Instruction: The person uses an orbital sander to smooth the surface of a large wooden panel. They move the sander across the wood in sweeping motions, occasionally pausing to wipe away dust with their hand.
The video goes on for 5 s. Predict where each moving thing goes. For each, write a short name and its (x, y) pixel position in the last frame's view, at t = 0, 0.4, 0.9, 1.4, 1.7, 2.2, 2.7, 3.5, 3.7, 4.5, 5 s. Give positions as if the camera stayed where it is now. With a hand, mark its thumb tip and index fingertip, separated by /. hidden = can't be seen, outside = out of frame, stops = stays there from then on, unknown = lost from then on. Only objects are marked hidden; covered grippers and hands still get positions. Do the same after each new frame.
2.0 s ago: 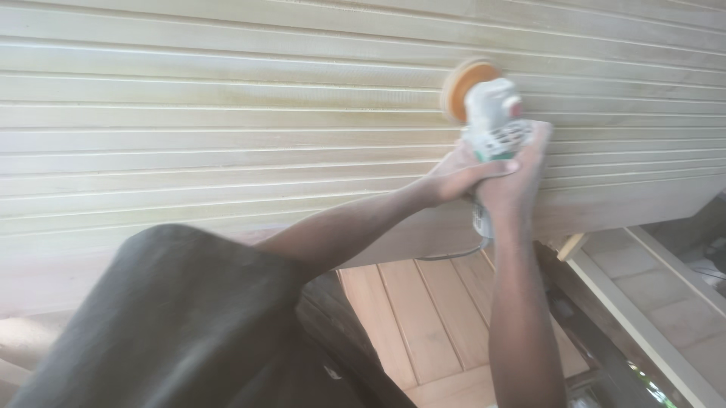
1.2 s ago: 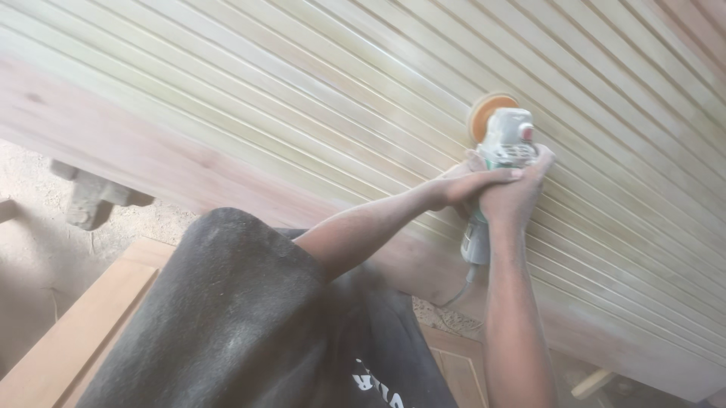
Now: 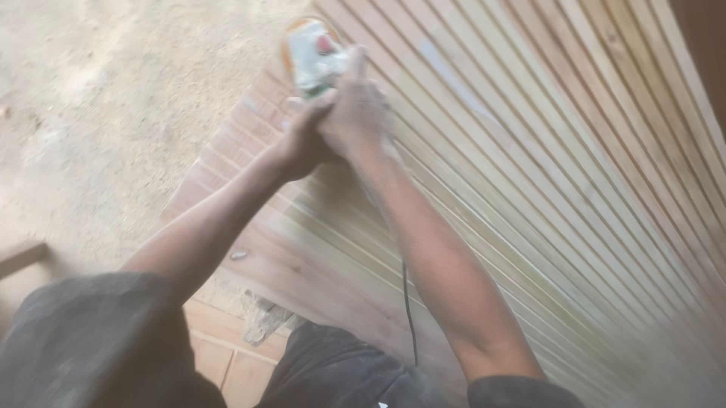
teal and grey corded sander with orange disc: (327, 93) (381, 106) (491, 212) (524, 243) (555, 258) (590, 264) (633, 262) (647, 246) (610, 228) (518, 171) (356, 59)
left hand: (328, 90)/(349, 81) (403, 113)/(423, 105) (513, 230)/(509, 206) (545, 259)/(532, 224) (574, 273)/(563, 243) (606, 280)/(584, 256) (656, 270)/(608, 257) (405, 134)/(382, 85) (461, 244)/(474, 204) (545, 160)/(519, 143) (398, 59)/(433, 56)
right hand: (293, 97)/(348, 54) (381, 107)/(403, 72) (480, 212)/(522, 196) (506, 235)/(549, 224) (534, 250)/(585, 243) (570, 254)/(613, 256) (623, 249)/(662, 258) (655, 220)/(694, 234) (604, 201)/(646, 211) (490, 152)/(544, 145) (374, 62)/(372, 73)

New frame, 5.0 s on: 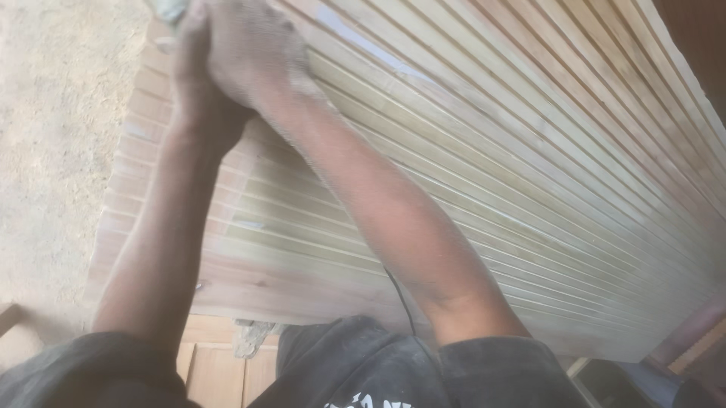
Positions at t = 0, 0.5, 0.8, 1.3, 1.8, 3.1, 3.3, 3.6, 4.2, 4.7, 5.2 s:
teal and grey corded sander with orange disc: (179, 16) (399, 121) (457, 139) (540, 172) (558, 178) (554, 130) (502, 118) (424, 83) (200, 14) outside (387, 76)
left hand: (209, 4)/outside (413, 115)/(407, 100) (479, 139)/(468, 133) (568, 179)/(546, 172) (592, 180)/(566, 165) (597, 126)/(584, 113) (539, 104)/(530, 95) (438, 67)/(432, 56) outside outside (405, 76)/(417, 54)
right hand: (214, 19)/(221, 35) (361, 121)/(414, 91) (425, 136)/(479, 117) (515, 163)/(560, 157) (538, 163)/(584, 157) (540, 105)/(591, 109) (473, 98)/(534, 87) (385, 71)/(447, 42) (139, 29)/outside outside (359, 81)/(409, 45)

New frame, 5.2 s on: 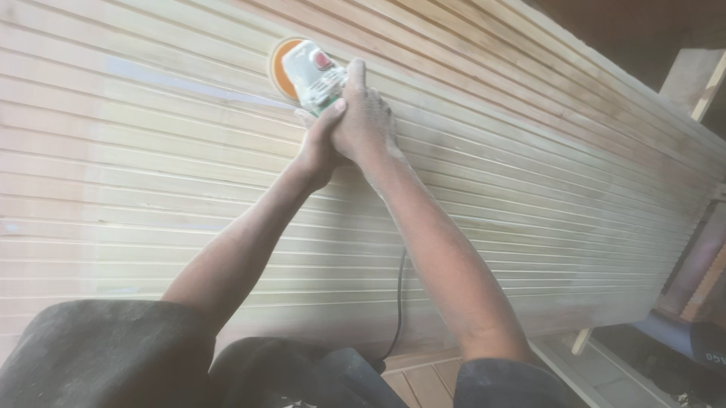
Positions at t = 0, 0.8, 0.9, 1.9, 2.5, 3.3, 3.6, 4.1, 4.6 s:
teal and grey corded sander with orange disc: (329, 108) (472, 154) (479, 158) (527, 166) (409, 126) (186, 53) outside (257, 63) (413, 121)
left hand: (342, 102)/(353, 86) (496, 154)/(483, 141) (502, 156)/(488, 141) (570, 143)/(543, 135) (428, 104)/(424, 101) (156, 33)/(213, 31) outside (265, 53)/(303, 43) (449, 128)/(454, 106)
right hand: (305, 117)/(344, 79) (448, 151)/(493, 133) (453, 151)/(498, 134) (514, 135)/(552, 138) (378, 106)/(432, 83) (135, 58)/outside outside (231, 70)/(277, 3) (390, 114)/(440, 81)

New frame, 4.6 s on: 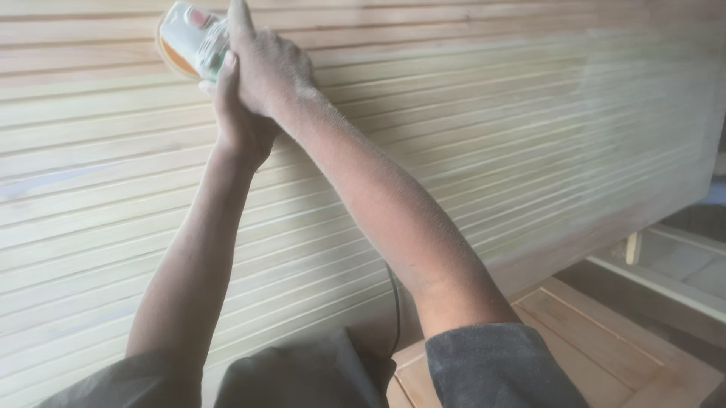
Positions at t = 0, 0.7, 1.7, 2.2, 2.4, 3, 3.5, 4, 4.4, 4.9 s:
teal and grey corded sander with orange disc: (225, 73) (356, 65) (224, 59) (63, 70) outside outside (90, 47) (256, 131) (326, 90) (403, 67)
left hand: (226, 57)/(259, 36) (364, 56)/(364, 58) (201, 33)/(242, 29) outside/(80, 27) outside outside (30, 26)/(128, 16) (208, 109)/(253, 98) (319, 76)/(326, 70) (418, 4)/(404, 15)
right hand: (208, 79)/(235, 19) (325, 74)/(365, 34) (176, 57)/(220, 8) outside/(5, 4) outside outside (65, 52)/(104, 47) (224, 108)/(241, 104) (298, 79)/(308, 50) (359, 35)/outside

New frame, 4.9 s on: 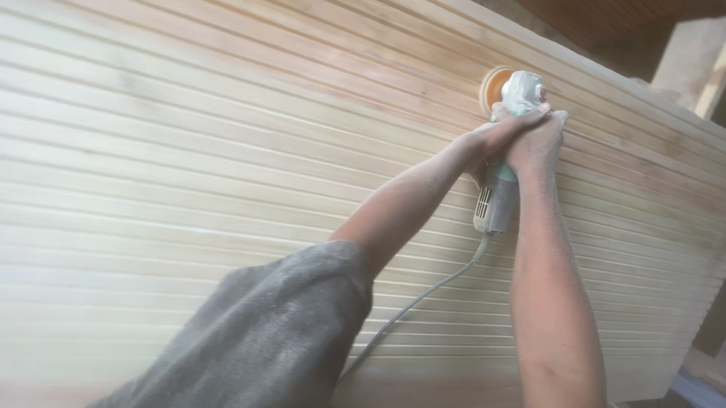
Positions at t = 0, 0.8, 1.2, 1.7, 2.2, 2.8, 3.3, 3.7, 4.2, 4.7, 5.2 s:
teal and grey corded sander with orange disc: (507, 145) (386, 59) outside outside outside (464, 122) (491, 134) (515, 136) (477, 45) outside outside
left hand: (553, 104)/(525, 114) (394, 24)/(404, 41) outside outside outside (486, 105)/(458, 104) (522, 118)/(509, 112) (559, 108)/(533, 117) (508, 9)/(499, 22) outside outside
right hand: (491, 104)/(536, 100) (353, 41)/(399, 16) outside outside (273, 4)/outside (447, 102)/(465, 95) (477, 115)/(521, 93) (502, 98)/(554, 106) (448, 9)/(513, 4) outside outside

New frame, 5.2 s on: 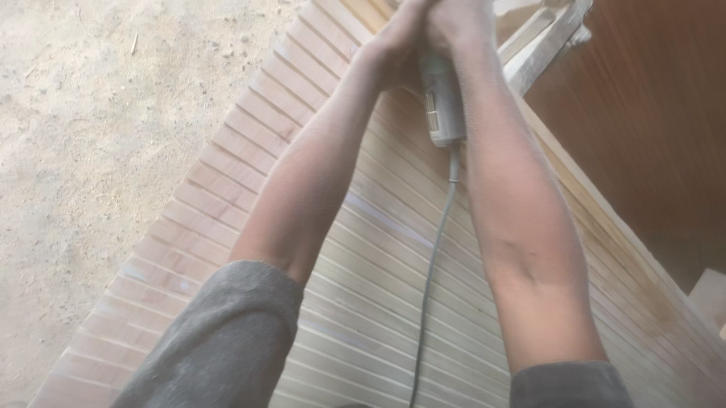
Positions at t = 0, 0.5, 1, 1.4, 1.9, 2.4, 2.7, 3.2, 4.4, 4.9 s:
teal and grey corded sander with orange disc: (437, 51) (398, 91) (442, 158) (510, 198) (522, 228) (598, 285) (636, 291) (667, 353) (520, 287) (484, 287)
left hand: outside/(439, 9) (405, 61)/(403, 73) (457, 142)/(444, 152) (455, 175)/(452, 143) (443, 175)/(425, 136) (469, 248)/(467, 199) (504, 315)/(524, 275) (511, 323)/(535, 295) (41, 320)/outside outside
right hand: (408, 7)/outside (372, 77)/(402, 71) (425, 147)/(458, 132) (491, 176)/(531, 163) (513, 203)/(529, 201) (589, 250)/(602, 250) (635, 259)/(659, 263) (677, 319)/(687, 317) (516, 255)/(554, 261) (481, 249)/(511, 252)

